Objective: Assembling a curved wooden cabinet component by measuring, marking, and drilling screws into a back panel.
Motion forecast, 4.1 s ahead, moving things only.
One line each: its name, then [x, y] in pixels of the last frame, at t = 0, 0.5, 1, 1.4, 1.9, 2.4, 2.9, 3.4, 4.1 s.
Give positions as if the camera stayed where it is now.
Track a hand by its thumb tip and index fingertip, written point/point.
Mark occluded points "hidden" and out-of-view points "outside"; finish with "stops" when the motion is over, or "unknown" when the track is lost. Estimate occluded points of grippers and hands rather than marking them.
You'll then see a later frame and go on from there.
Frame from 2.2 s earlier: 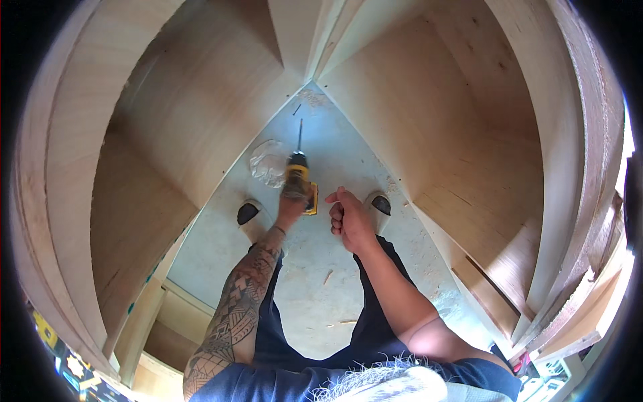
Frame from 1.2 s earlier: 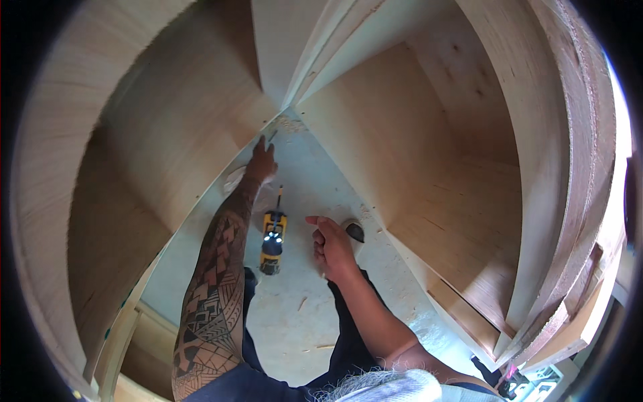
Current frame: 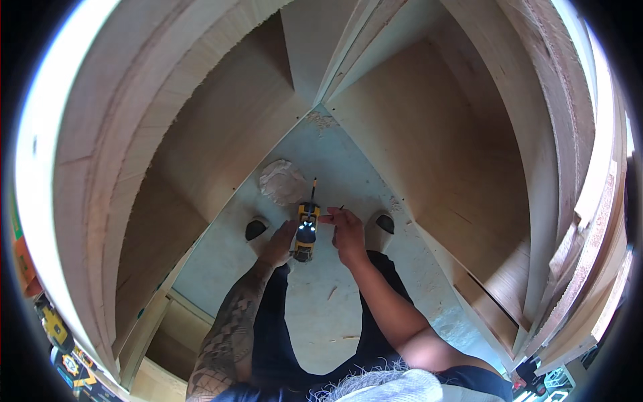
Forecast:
yellow and black cordless impact driver: [306, 225] [318, 231] [227, 216] [192, 223] [194, 224] [195, 220] [198, 217] [192, 221] [191, 229]
black screw: [341, 208] [383, 190] [351, 110] [360, 67] [347, 63] [337, 35] [329, 32] [359, 24] [362, 14]
left hand: [297, 237]/[299, 218] [325, 242]/[317, 221] [261, 218]/[267, 201] [225, 224]/[241, 198] [216, 229]/[245, 203] [210, 226]/[245, 203] [212, 225]/[248, 200] [212, 227]/[247, 197] [214, 236]/[246, 199]
right hand: [337, 209]/[330, 210] [376, 187]/[371, 187] [355, 109]/[338, 119] [350, 61]/[333, 82] [326, 69]/[313, 85] [389, 32]/[397, 23] [382, 48]/[395, 28] [370, 50]/[393, 23] [366, 45]/[382, 24]

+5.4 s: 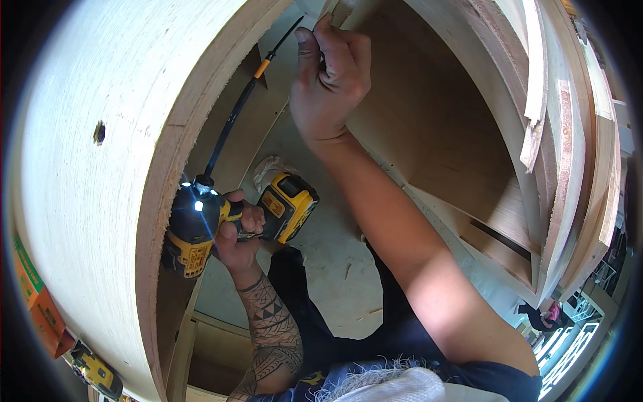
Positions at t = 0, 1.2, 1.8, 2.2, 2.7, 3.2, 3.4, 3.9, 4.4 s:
yellow and black cordless impact driver: [197, 225] [209, 211] [216, 203] [218, 198] [220, 188] [213, 199] [213, 198] [219, 198] [220, 200]
black screw: [297, 22] [309, 22] [309, 27] [309, 30] [308, 34] [305, 24] [303, 24] [305, 26] hidden
left hand: [221, 226]/[237, 188] [230, 209]/[250, 191] [236, 196]/[255, 178] [235, 188]/[255, 173] [238, 188]/[258, 162] [228, 201]/[255, 171] [230, 202]/[257, 171] [234, 196]/[258, 177] [235, 196]/[262, 178]
right hand: [304, 31]/[314, 21] [308, 33]/[315, 21] [309, 39]/[314, 20] [309, 37]/[318, 20] [317, 42]/[327, 24] [300, 45]/[310, 47] [290, 45]/[296, 47] [280, 45]/[278, 50] [292, 53]/[273, 54]

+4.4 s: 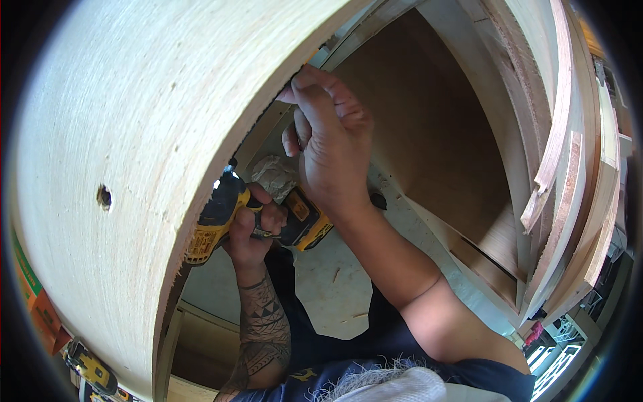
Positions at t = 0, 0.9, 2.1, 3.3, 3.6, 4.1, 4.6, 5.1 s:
yellow and black cordless impact driver: [219, 213] [219, 210] [225, 208] [245, 202] [234, 205] [222, 197] [215, 200] [272, 256]
left hand: [235, 211]/[263, 192] [225, 220]/[256, 187] [225, 213]/[254, 197] [226, 201]/[263, 195] [229, 201]/[264, 196] [233, 193]/[268, 186] [231, 204]/[259, 184] [297, 252]/[310, 231]
right hand: [307, 74]/[286, 70] [294, 57]/[290, 67] [290, 59]/[287, 66] [287, 58]/[281, 64] [284, 61]/[276, 64] [274, 71]/[272, 69] [323, 92]/[339, 67] [371, 101]/[357, 104]

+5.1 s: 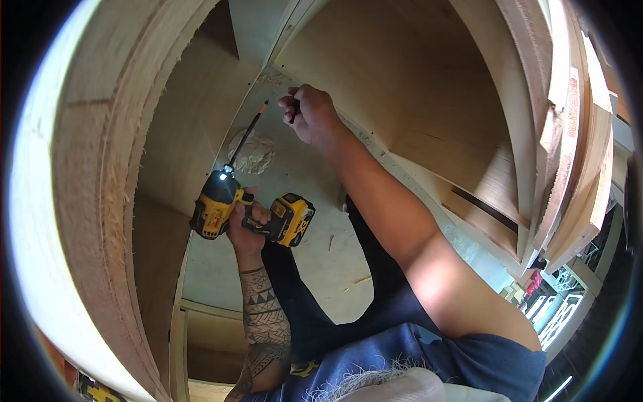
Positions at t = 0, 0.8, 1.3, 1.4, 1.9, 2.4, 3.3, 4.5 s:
yellow and black cordless impact driver: [218, 203] [219, 188] [212, 187] [211, 187] [211, 186] [211, 193] [214, 169] [218, 214]
black screw: hidden [274, 71] [268, 59] [270, 59] [272, 57] [266, 66] [263, 62] hidden
left hand: [236, 202]/[251, 189] [239, 184]/[254, 175] [226, 182]/[249, 170] [226, 182]/[248, 171] [227, 183]/[249, 172] [229, 187]/[247, 185] [233, 161]/[253, 163] [235, 205]/[251, 190]
right hand: [295, 85]/[288, 90] [265, 69]/[262, 76] [253, 63]/[255, 68] [254, 64]/[256, 67] [258, 62]/[258, 66] [230, 106]/[234, 112] [283, 101]/[281, 103] [339, 195]/[329, 181]

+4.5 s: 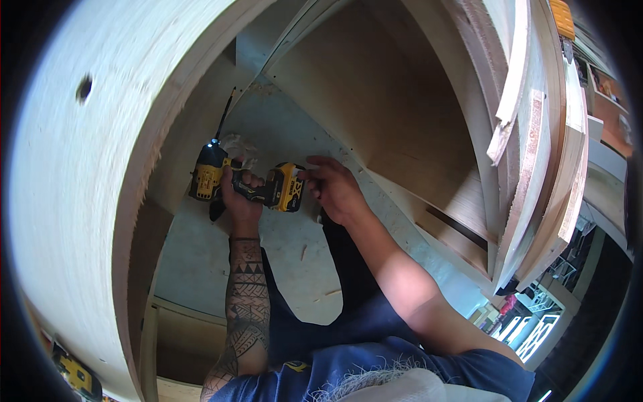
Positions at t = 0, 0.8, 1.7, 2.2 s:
yellow and black cordless impact driver: [210, 171] [219, 174] [224, 164] [210, 165]
left hand: [226, 165]/[242, 155] [238, 169]/[249, 161] [245, 161]/[256, 153] [230, 160]/[243, 153]
right hand: [315, 166]/[309, 156] [228, 42]/[228, 34] outside [271, 59]/[272, 52]

